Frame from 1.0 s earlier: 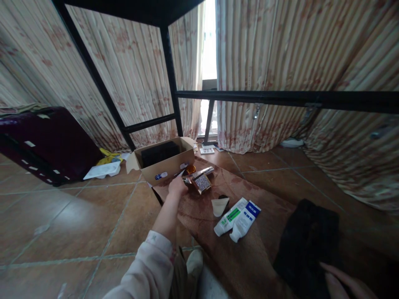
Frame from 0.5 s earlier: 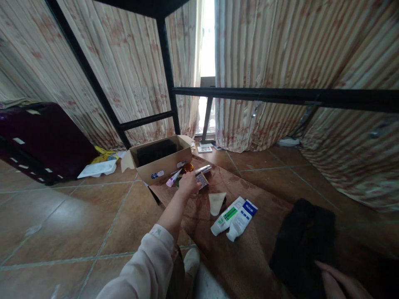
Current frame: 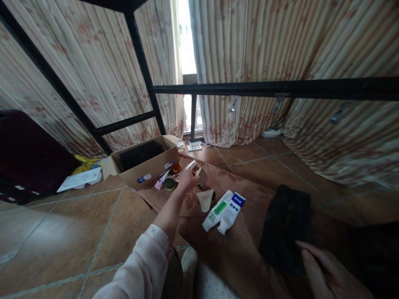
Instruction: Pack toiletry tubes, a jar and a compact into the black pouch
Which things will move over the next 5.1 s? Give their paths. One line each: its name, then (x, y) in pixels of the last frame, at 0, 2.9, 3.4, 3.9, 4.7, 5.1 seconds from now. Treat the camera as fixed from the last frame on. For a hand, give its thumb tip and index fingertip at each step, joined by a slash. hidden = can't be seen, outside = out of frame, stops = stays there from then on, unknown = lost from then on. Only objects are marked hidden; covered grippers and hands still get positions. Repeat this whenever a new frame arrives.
beige tube with white cap: (205, 200) (205, 200) (207, 199) (210, 198) (217, 198) (213, 197)
gold patterned compact: (199, 175) (223, 183) stops
silver tube: (190, 166) (192, 180) (195, 182) stops
left hand: (200, 178)/(198, 181) (189, 196)/(182, 188) unknown
right hand: (303, 257)/(297, 247) (304, 260)/(297, 247) (304, 256)/(296, 246) (303, 252)/(299, 242) (322, 246)/(322, 231) (324, 241)/(318, 230)

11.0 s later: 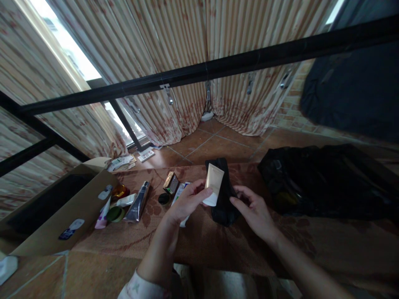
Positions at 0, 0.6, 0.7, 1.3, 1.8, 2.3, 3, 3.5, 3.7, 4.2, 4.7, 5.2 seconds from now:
beige tube with white cap: (213, 184) (212, 184) (212, 184) (213, 185) (223, 191) (219, 194) stops
blue and white tube: hidden hidden hidden hidden hidden (180, 219) (189, 203) (198, 199) (196, 200) (191, 205) stops
small round jar with olive-gold lid: (163, 199) (163, 199) (163, 199) (163, 199) (163, 199) (163, 199) (163, 199) (163, 199) (163, 199) (163, 199) (165, 198) (149, 184)
left hand: (214, 190)/(216, 187) (213, 190)/(215, 185) (212, 190)/(214, 184) (210, 192)/(213, 183) (213, 200)/(214, 182) (198, 189)/(199, 181) (193, 209)/(188, 197) (199, 212)/(199, 206) (196, 209)/(194, 205) (168, 201)/(161, 200) (167, 206)/(167, 202) (156, 188)/(158, 180)
right hand: (232, 198)/(230, 191) (234, 197)/(233, 188) (235, 196)/(234, 186) (234, 197)/(233, 188) (234, 197)/(233, 188) (233, 197)/(234, 188) (233, 199)/(235, 189) (233, 199)/(236, 190) stops

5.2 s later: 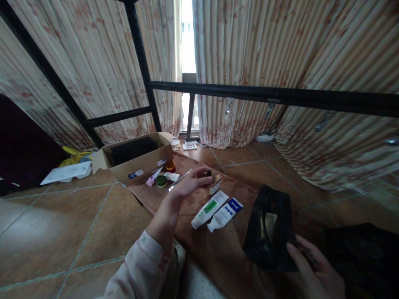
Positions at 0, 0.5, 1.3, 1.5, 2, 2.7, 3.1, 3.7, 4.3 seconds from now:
small round jar with olive-gold lid: (206, 174) (257, 199) (256, 208) (256, 209) (255, 208) (255, 209) (255, 208) (254, 209) (259, 203)
left hand: (214, 181)/(215, 175) (247, 193)/(262, 189) (262, 215)/(270, 207) (263, 222)/(271, 209) (262, 224)/(271, 210) (261, 225)/(271, 209) (261, 221)/(271, 209) (257, 202)/(268, 205) (258, 201)/(263, 193)

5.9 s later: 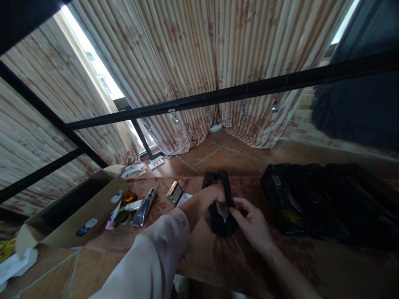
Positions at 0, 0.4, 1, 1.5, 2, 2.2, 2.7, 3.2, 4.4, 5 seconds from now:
blue and white tube: hidden hidden (190, 213) (190, 213) (190, 213) (190, 213) (196, 209) stops
right hand: (232, 208)/(229, 202) (231, 208)/(229, 203) (231, 207)/(233, 200) (233, 207)/(238, 200) stops

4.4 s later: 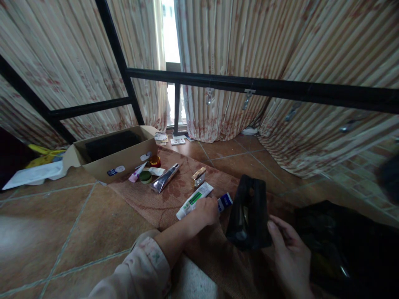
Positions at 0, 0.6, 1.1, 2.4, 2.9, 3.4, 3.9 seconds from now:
blue and white tube: (222, 203) (222, 203) (222, 203) (222, 204) (222, 192) (243, 184) (253, 195)
left hand: (219, 213)/(215, 203) (220, 214)/(216, 203) (220, 213)/(215, 203) (215, 217)/(215, 206) (223, 186)/(223, 189) (238, 184)/(235, 181) (250, 196)/(246, 192)

